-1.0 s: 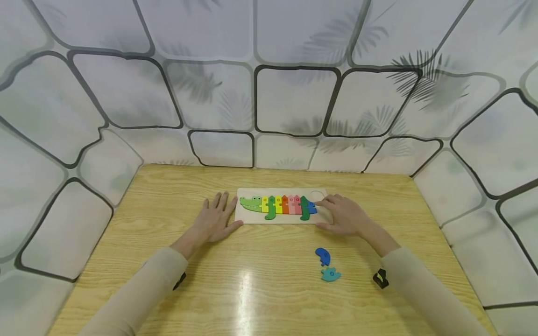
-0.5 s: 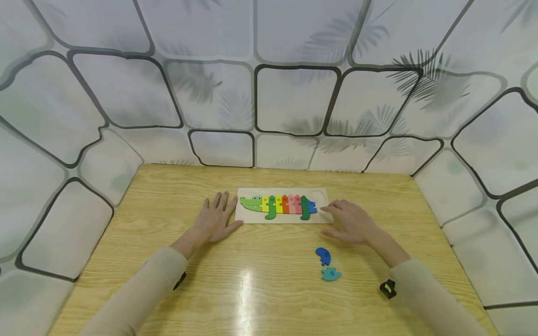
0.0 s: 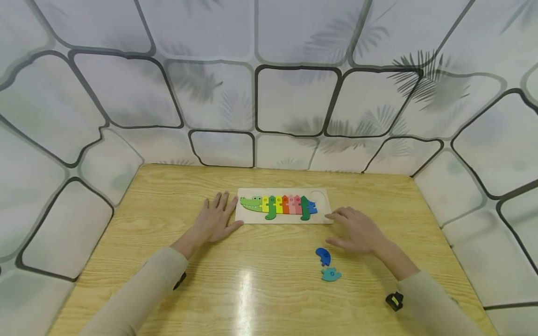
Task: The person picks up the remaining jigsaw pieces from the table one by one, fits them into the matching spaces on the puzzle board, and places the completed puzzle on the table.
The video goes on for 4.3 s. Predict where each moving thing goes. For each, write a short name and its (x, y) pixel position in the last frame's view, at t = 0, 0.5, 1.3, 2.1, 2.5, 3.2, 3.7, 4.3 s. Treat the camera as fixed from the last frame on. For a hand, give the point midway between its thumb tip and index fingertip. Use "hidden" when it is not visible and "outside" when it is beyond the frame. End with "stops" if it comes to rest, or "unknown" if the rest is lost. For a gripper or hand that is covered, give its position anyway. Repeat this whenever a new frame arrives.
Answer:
right hand: (325, 228) (329, 240) (329, 258) (330, 270) (330, 273) stops

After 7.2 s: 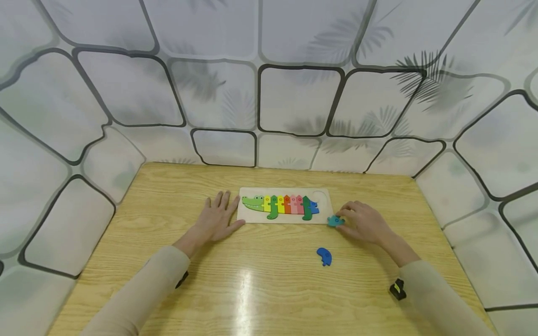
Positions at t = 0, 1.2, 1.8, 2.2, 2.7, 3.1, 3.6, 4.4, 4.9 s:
teal jigsaw piece: (335, 221) (330, 212) (328, 209) (328, 208) (327, 207) (324, 206) stops
right hand: (337, 221) (331, 213) (330, 210) (330, 208) (329, 207) (326, 206) stops

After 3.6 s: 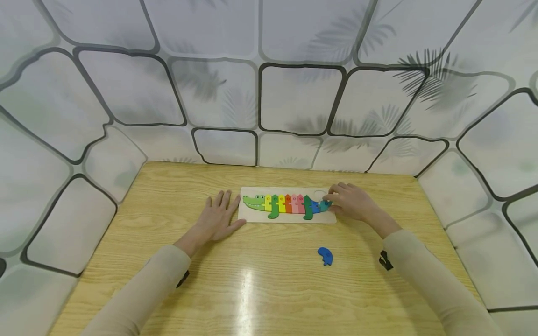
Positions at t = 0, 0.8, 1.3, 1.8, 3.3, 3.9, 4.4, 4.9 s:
right hand: (326, 206) (325, 205) (324, 206) (324, 206) (327, 211) (326, 220) (325, 227) (323, 231)

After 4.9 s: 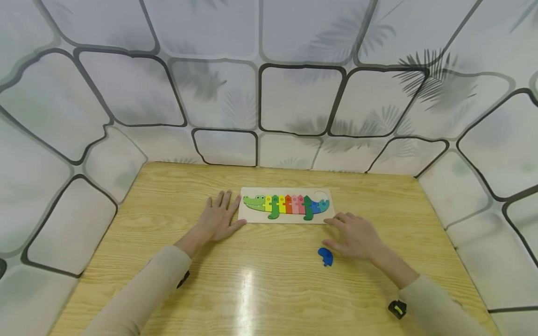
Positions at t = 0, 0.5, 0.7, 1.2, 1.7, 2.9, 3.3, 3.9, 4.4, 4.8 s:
dark blue curved tail jigsaw piece: (327, 256) (327, 256) (327, 256) (327, 256) (326, 254) (328, 251) (327, 247) (327, 239) (328, 227) (326, 221)
right hand: (323, 232) (322, 238) (322, 242) (321, 248) (321, 252) (322, 252) (322, 248) (322, 240) (323, 229) (322, 221)

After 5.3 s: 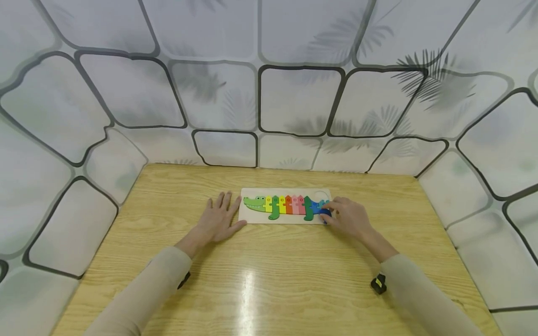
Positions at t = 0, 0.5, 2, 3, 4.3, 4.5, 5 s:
dark blue curved tail jigsaw piece: (325, 213) (326, 208) (326, 196) (324, 192) stops
right hand: (322, 214) (322, 209) (322, 196) (320, 193) (317, 194) stops

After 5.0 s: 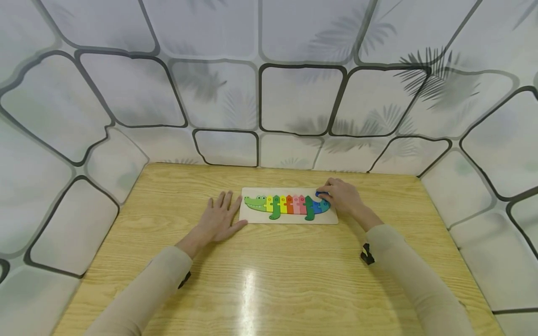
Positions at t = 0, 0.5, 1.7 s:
right hand: (317, 195) (317, 195) (336, 202)

